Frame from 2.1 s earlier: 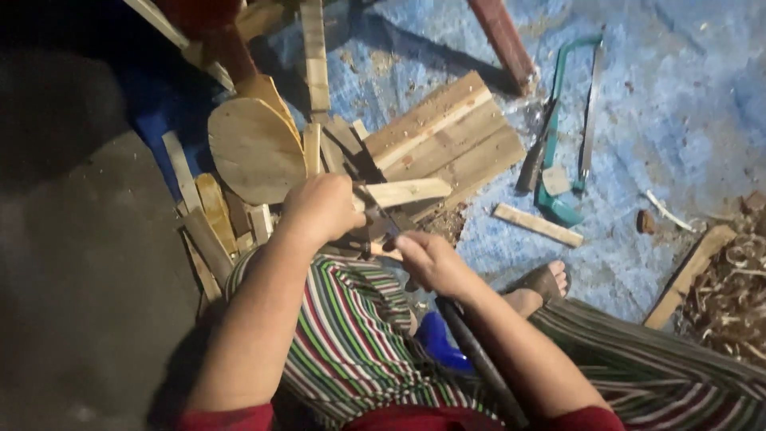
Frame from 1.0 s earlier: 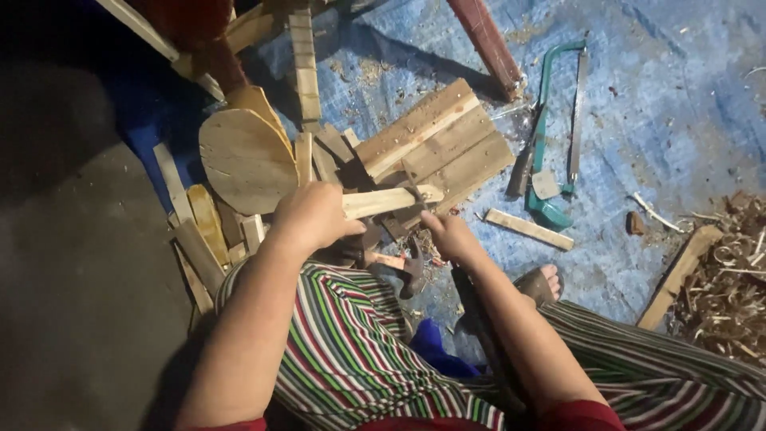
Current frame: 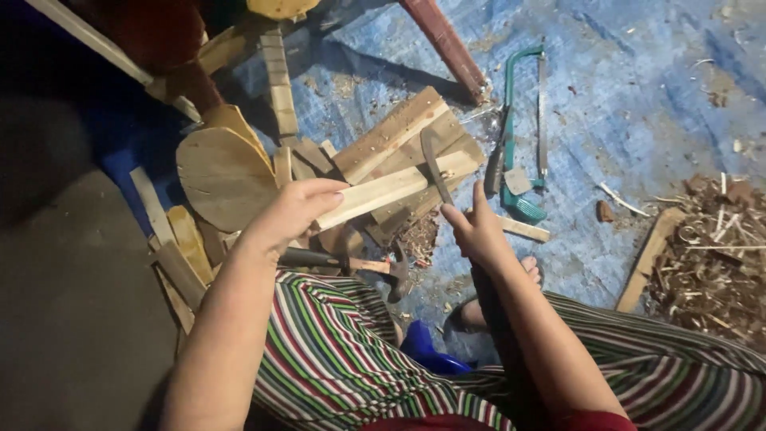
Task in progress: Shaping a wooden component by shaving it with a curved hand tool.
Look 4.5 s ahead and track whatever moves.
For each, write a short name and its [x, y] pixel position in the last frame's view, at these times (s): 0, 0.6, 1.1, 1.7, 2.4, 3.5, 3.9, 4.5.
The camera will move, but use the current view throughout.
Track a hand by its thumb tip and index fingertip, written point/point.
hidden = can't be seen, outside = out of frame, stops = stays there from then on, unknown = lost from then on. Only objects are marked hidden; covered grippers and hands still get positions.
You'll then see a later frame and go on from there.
pale wooden slat workpiece: [393, 188] [411, 197] [401, 193] [399, 202] [404, 199] [425, 191] [355, 198] [372, 192]
long-handled curved knife: [476, 257] [464, 271] [505, 261] [499, 264] [501, 263] [760, 213] [624, 239] [414, 281]
left hand: [336, 196]/[341, 184] [351, 203]/[357, 190] [347, 205]/[351, 193] [346, 204]/[350, 194] [346, 204]/[350, 193] [326, 209]/[349, 189] [328, 212]/[324, 193] [342, 219]/[334, 211]
right hand: [435, 209]/[474, 181] [428, 223]/[478, 177] [478, 196]/[493, 193] [464, 204]/[488, 180] [472, 203]/[483, 191] outside [725, 205]/[715, 210] [375, 252]/[370, 234]

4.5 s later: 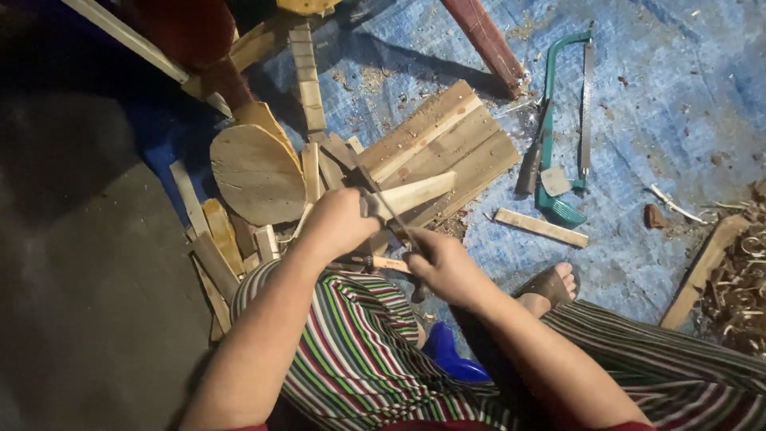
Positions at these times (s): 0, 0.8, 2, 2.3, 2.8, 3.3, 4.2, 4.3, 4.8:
pale wooden slat workpiece: [405, 196] [400, 199] [410, 199] [411, 206] [411, 204] [393, 177] [426, 209] [417, 199] [426, 199]
long-handled curved knife: [445, 293] [462, 269] [450, 287] [486, 273] [499, 279] stops
left hand: [373, 224]/[365, 214] [370, 226]/[360, 217] [378, 235]/[361, 220] [372, 235]/[360, 219] [365, 232]/[354, 219] [348, 219]/[338, 208] [365, 232]/[358, 214] stops
right hand: [406, 260]/[401, 241] [433, 224]/[427, 222] [414, 245]/[411, 239] [455, 229]/[454, 228] [463, 233]/[462, 227] [467, 237]/[487, 226] [605, 199]/[614, 196] [656, 209]/[660, 210] [495, 199]/[497, 194]

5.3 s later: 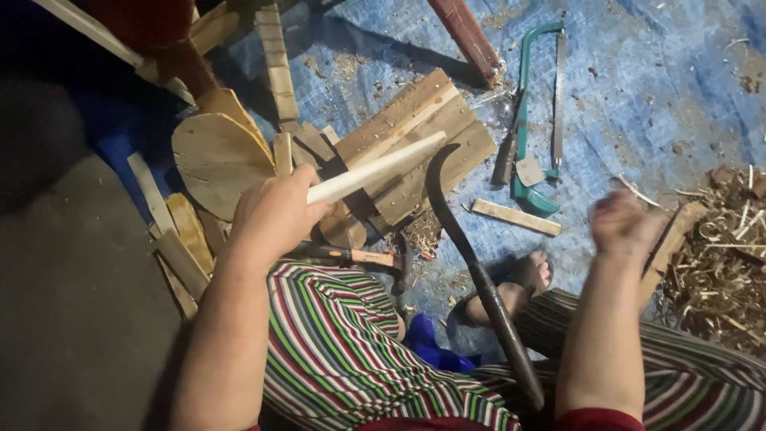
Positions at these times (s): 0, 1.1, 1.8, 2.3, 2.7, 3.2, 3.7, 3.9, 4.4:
pale wooden slat workpiece: [373, 170] [367, 195] [365, 190] [364, 187] [367, 192] [378, 184] stops
long-handled curved knife: [474, 266] [430, 269] [408, 295] [416, 279] [413, 279] [451, 275] [473, 257] [438, 281] [434, 276]
left hand: [322, 208]/[313, 194] [322, 222]/[314, 218] [321, 225]/[307, 223] [350, 220]/[316, 222] [341, 213]/[324, 203] [341, 211]/[331, 197] [344, 216]/[338, 199] [344, 211]/[337, 193] [345, 213]/[337, 193]
right hand: [639, 192]/[629, 188] [398, 238]/[391, 230] [378, 274]/[369, 255] [380, 250]/[381, 233] [386, 253]/[384, 240] [418, 242]/[421, 225] [435, 228]/[439, 220] [413, 249]/[414, 238] [409, 254]/[412, 234]

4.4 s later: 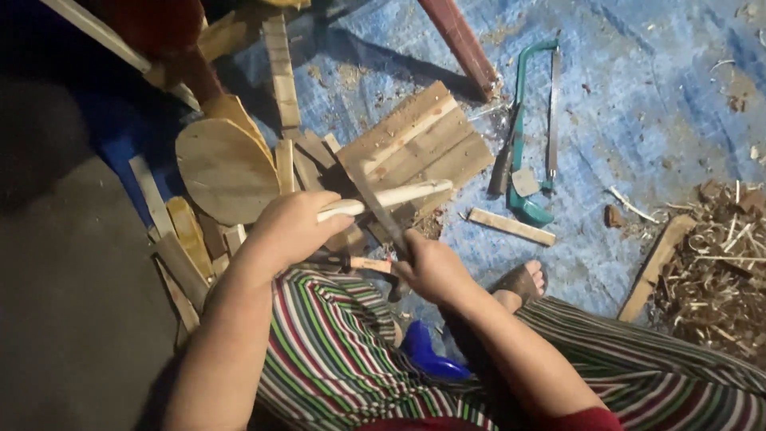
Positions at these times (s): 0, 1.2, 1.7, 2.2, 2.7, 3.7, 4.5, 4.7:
pale wooden slat workpiece: [381, 200] [368, 201] [358, 168] [377, 200] [404, 203] [346, 200] [372, 210] [374, 209]
long-handled curved knife: [433, 287] [477, 273] [464, 282] [462, 284] [462, 284] [469, 274] [418, 295] [435, 296]
left hand: [349, 224]/[340, 204] [331, 228]/[328, 201] [314, 212]/[305, 178] [326, 232]/[328, 196] [327, 226]/[330, 202] [317, 198]/[305, 203] [337, 238]/[325, 236] [337, 237]/[325, 236]
right hand: [409, 265]/[412, 246] [452, 238]/[447, 232] [443, 236]/[459, 222] [472, 193]/[482, 185] [539, 189]/[535, 209] [439, 247]/[439, 240] [389, 276]/[377, 267] [400, 262]/[387, 253]

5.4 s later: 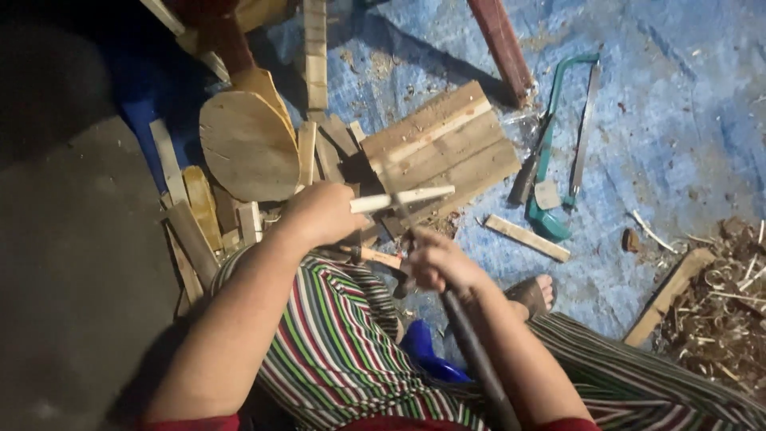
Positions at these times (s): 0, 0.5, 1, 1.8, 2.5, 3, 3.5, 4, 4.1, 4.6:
pale wooden slat workpiece: [397, 199] [398, 193] [396, 193] [389, 183] [381, 176] [398, 187] [377, 181] [388, 192] stops
long-handled curved knife: [443, 287] [447, 287] [437, 290] [523, 237] [518, 279] [515, 270] [483, 277] [485, 275] [478, 274] [455, 274]
striped wooden plank panel: [440, 153] [440, 153] [440, 153] [440, 153] [430, 162] [435, 165] stops
left hand: [360, 221]/[347, 212] [365, 217]/[348, 208] [369, 211]/[348, 198] [363, 204]/[345, 192] [356, 191]/[340, 179] [378, 203]/[360, 187] [355, 201]/[336, 186] [370, 207]/[352, 194] [373, 208]/[353, 195] [366, 219]/[352, 211]
right hand: [412, 254]/[403, 245] [415, 248]/[402, 232] [409, 259]/[391, 243] [509, 190]/[503, 184] [508, 228]/[503, 229] [495, 231]/[491, 224] [460, 238]/[454, 244] [464, 238]/[454, 233] [455, 241]/[446, 238] [428, 233]/[436, 238]

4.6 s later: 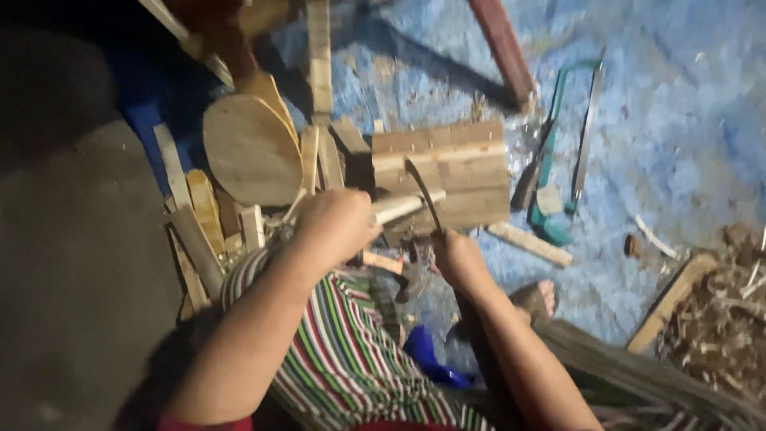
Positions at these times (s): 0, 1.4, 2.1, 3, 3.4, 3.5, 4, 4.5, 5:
pale wooden slat workpiece: [397, 207] [404, 210] [401, 213] [398, 215] [396, 206] [396, 212] [399, 207] [412, 209] [411, 220]
long-handled curved knife: [457, 285] [450, 315] [448, 293] [451, 296] [450, 284] [451, 289] [459, 288] [479, 290] [448, 322]
left hand: [372, 231]/[358, 222] [379, 233]/[364, 238] [376, 234]/[365, 235] [365, 233]/[351, 240] [366, 230]/[350, 234] [367, 229]/[350, 232] [373, 234]/[361, 230] [366, 236]/[367, 219] [377, 234]/[370, 224]
right hand: [431, 244]/[438, 249] [428, 298]/[417, 269] [421, 253]/[426, 257] [425, 248]/[426, 250] [423, 248]/[427, 247] [427, 240]/[433, 243] [439, 253]/[443, 247] [457, 247]/[461, 243] [431, 279]/[437, 264]

